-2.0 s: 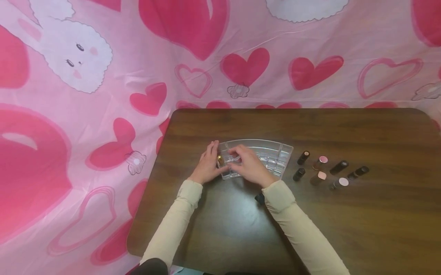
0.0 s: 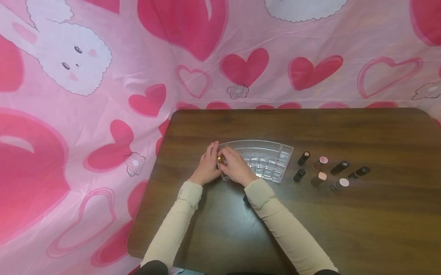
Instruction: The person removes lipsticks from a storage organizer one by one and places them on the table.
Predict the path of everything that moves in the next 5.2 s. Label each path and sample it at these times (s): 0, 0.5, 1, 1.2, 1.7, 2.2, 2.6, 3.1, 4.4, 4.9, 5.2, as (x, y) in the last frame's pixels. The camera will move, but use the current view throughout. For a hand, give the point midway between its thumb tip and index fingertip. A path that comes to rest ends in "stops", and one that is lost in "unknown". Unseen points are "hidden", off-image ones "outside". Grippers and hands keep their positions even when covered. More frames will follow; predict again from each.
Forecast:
gold lipstick tube: (220, 160) (221, 161) (221, 160) (221, 160) (221, 160) (221, 160) (223, 158) (224, 156) (234, 155) (237, 156) (240, 156)
right hand: (218, 161) (218, 162) (219, 162) (218, 162) (219, 162) (219, 161) (220, 159) (222, 158) (231, 157) (235, 158) (237, 158)

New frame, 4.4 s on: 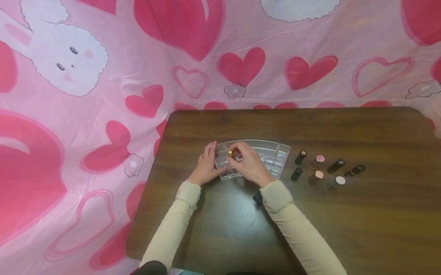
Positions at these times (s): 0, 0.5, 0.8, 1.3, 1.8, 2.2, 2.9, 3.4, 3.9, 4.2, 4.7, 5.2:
gold lipstick tube: (232, 154) (234, 155) (237, 156) (243, 157) (249, 157) (255, 157) (268, 157) (279, 156) (292, 156) (304, 156) (326, 158) (349, 162)
right hand: (229, 156) (232, 157) (234, 157) (241, 159) (247, 159) (254, 159) (267, 159) (278, 158) (293, 158) (304, 158) (325, 159) (350, 163)

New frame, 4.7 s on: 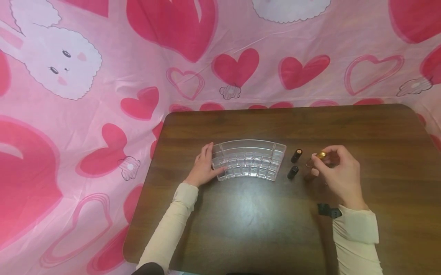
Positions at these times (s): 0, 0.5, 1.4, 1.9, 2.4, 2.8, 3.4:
gold lipstick tube: (320, 156) (343, 159) (363, 168) (363, 172) (359, 177) (356, 180) (353, 182)
right hand: (320, 157) (344, 160) (364, 169) (365, 173) (360, 178) (357, 182) (354, 184)

